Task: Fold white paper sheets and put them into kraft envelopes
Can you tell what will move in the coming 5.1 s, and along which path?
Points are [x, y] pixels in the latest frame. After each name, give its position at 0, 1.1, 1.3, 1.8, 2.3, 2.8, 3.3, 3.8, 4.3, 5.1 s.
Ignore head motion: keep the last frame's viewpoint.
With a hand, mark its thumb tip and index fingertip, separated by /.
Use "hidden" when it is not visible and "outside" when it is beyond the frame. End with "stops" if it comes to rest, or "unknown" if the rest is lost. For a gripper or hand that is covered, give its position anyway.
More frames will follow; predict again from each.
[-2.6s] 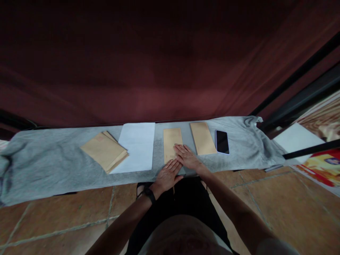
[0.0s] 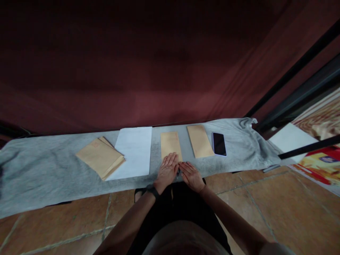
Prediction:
left hand: [177, 167]/[178, 157] [175, 171]/[178, 161] [175, 171]/[178, 161] [175, 172]/[177, 161] [177, 181]/[174, 165] [174, 183]/[171, 167] [174, 183]/[170, 167] [175, 184]/[170, 167] [177, 169]/[177, 158] [177, 148]/[176, 139]
right hand: [181, 175]/[176, 166] [188, 179]/[180, 170] [201, 174]/[192, 170] [179, 175]/[177, 163] [178, 180]/[176, 165] [180, 176]/[180, 163] [172, 176]/[174, 163] [175, 175]/[178, 161] [177, 173]/[177, 161] [176, 172]/[177, 160]

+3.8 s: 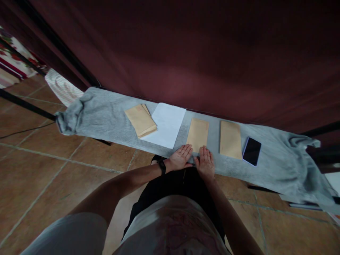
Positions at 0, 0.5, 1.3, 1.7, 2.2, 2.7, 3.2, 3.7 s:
kraft envelope: [198, 135] [198, 133] [199, 133] [197, 134] [199, 132] [199, 133] [203, 133] [216, 136]
left hand: [192, 165]/[192, 150] [199, 154]/[202, 145] [204, 136]/[206, 128] [203, 131]/[206, 125] [201, 145]/[206, 139] [189, 151]/[194, 147] [194, 148]/[196, 149] [204, 159]/[207, 156]
right hand: [195, 158]/[202, 148] [197, 158]/[201, 148] [196, 156]/[202, 146] [197, 156]/[203, 145] [196, 156]/[201, 147] [198, 156]/[202, 146] [214, 153]/[211, 151] [216, 149]/[216, 156]

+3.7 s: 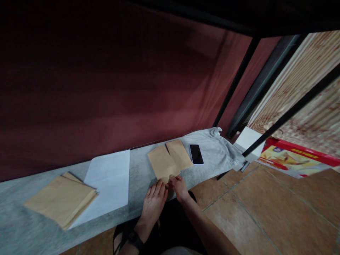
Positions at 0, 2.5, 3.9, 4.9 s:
kraft envelope: [163, 163] [177, 153] [176, 152] [178, 155]
right hand: [168, 174]/[172, 180] [187, 165]/[187, 163] [182, 155]/[182, 154] [171, 186]/[165, 178]

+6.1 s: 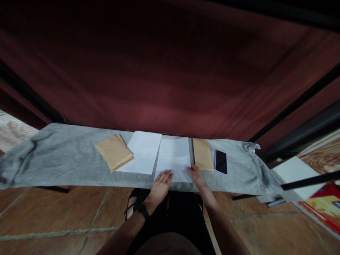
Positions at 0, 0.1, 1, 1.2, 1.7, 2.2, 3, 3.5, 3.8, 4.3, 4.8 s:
left hand: [167, 183]/[173, 176] [166, 182]/[172, 175] [170, 172]/[172, 161] [171, 171]/[169, 160] [172, 163]/[172, 153] [173, 151]/[174, 144] [173, 166]/[173, 157] [169, 172]/[168, 162] [165, 181]/[163, 170] [169, 177]/[168, 167] [172, 161]/[173, 153]

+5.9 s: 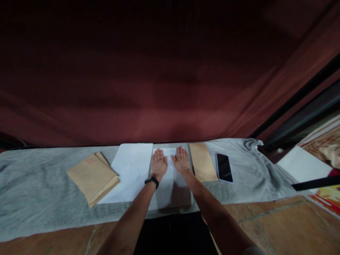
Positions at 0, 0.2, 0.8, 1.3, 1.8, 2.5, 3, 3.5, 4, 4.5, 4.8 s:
left hand: [166, 158]/[162, 149] [167, 170]/[164, 161] [167, 198]/[168, 185] [161, 206]/[157, 189] [173, 213]/[173, 195] [170, 218]/[168, 198] [172, 211]/[173, 194] [162, 206]/[159, 190] [170, 186]/[169, 172] [169, 177]/[170, 166] [166, 170]/[163, 160]
right hand: [173, 156]/[179, 149] [173, 156]/[179, 148] [168, 186]/[168, 174] [180, 199]/[184, 183] [178, 204]/[178, 189] [187, 206]/[189, 190] [175, 207]/[174, 191] [187, 201]/[188, 186] [175, 187]/[175, 176] [172, 179]/[171, 170] [174, 171]/[176, 162]

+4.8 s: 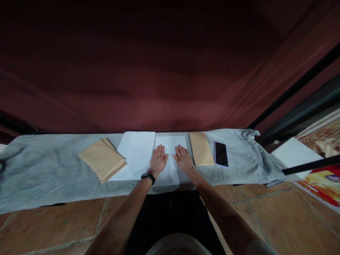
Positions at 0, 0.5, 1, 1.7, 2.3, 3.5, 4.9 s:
white paper sheet: [171, 159] [171, 159] [171, 160] [171, 173] [172, 164] stops
left hand: [167, 155]/[165, 147] [169, 168]/[168, 158] [159, 188]/[167, 176] [157, 203]/[165, 200] [155, 175]/[153, 165] [170, 173]/[172, 162] [171, 169]/[172, 158]
right hand: [175, 156]/[176, 148] [177, 157]/[179, 149] [181, 168]/[179, 160] [197, 192]/[191, 181] [190, 167]/[188, 166] [171, 171]/[172, 162] [173, 165]/[172, 157]

